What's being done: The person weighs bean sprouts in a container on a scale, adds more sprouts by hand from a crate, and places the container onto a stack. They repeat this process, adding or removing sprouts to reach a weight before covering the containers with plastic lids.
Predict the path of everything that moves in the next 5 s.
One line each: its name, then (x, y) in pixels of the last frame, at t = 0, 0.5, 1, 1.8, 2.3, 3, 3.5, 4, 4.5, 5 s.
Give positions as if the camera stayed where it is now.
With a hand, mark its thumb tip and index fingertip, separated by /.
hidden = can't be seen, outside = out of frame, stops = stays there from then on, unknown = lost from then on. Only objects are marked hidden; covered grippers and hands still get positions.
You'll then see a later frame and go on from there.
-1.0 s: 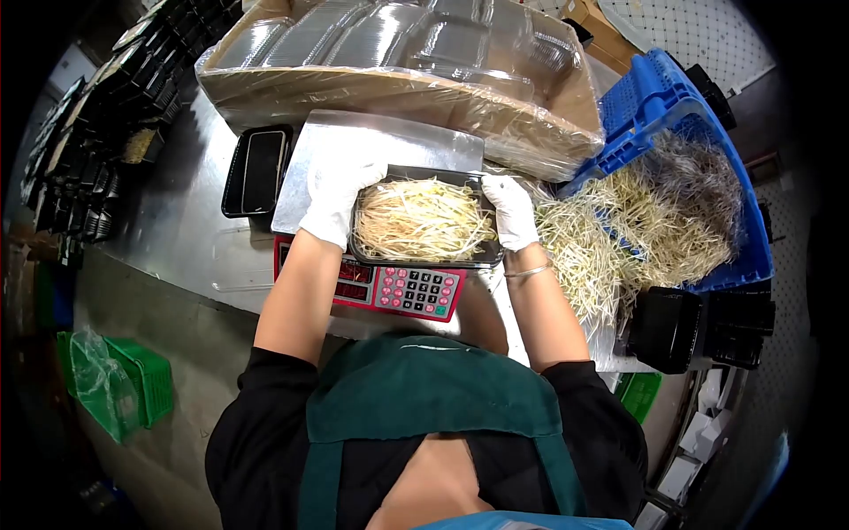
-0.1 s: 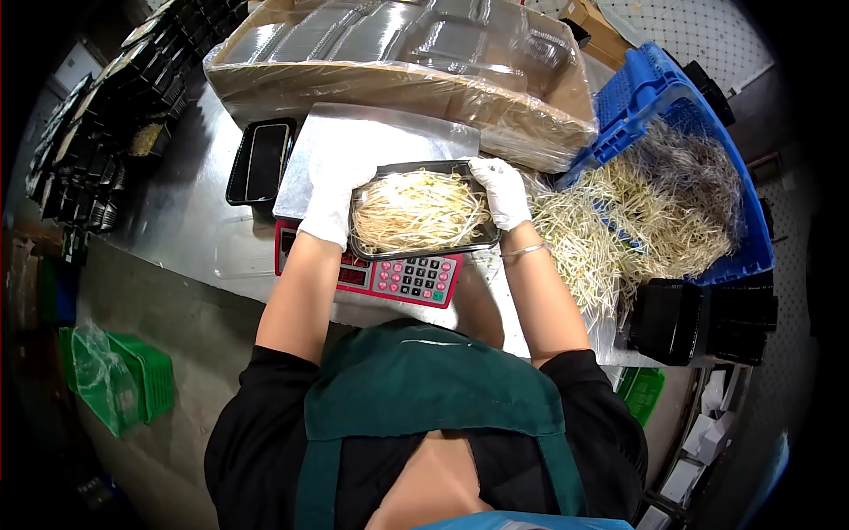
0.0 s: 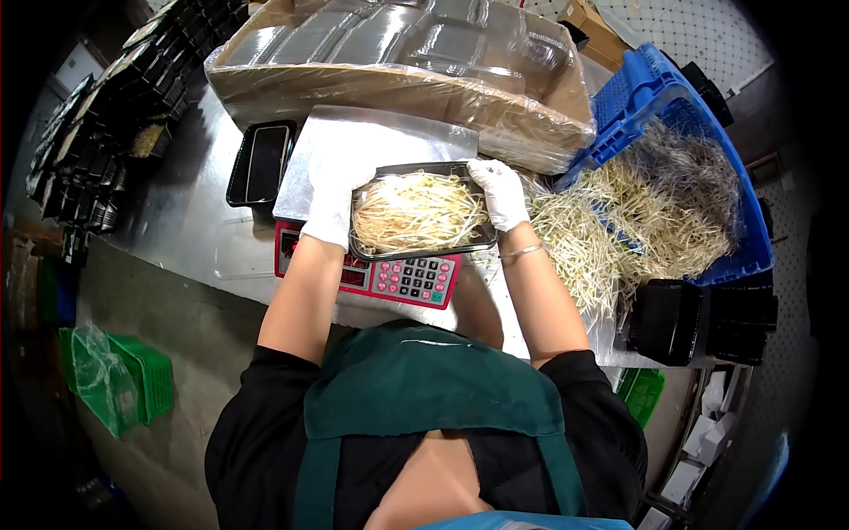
black tray of bean sprouts with clear lid: (422, 211) (424, 214) (446, 221) (441, 252) (433, 280) (405, 203) (396, 213) (430, 277) (412, 260) (404, 225)
left hand: (371, 168)/(370, 160) (362, 177)/(368, 170) (412, 253)/(403, 256) (434, 297)/(419, 316) (436, 283)/(418, 274) (342, 166)/(337, 164) (346, 183)/(354, 181) (422, 297)/(417, 276) (393, 226)/(382, 221) (369, 182)/(352, 192)
right hand: (468, 163)/(466, 169) (478, 184)/(490, 201) (470, 131)/(475, 162) (437, 184)/(435, 181) (417, 302)/(412, 272) (432, 117)/(450, 142) (439, 156)/(439, 160) (446, 285)/(456, 261) (373, 139)/(412, 160) (392, 126)/(425, 156)

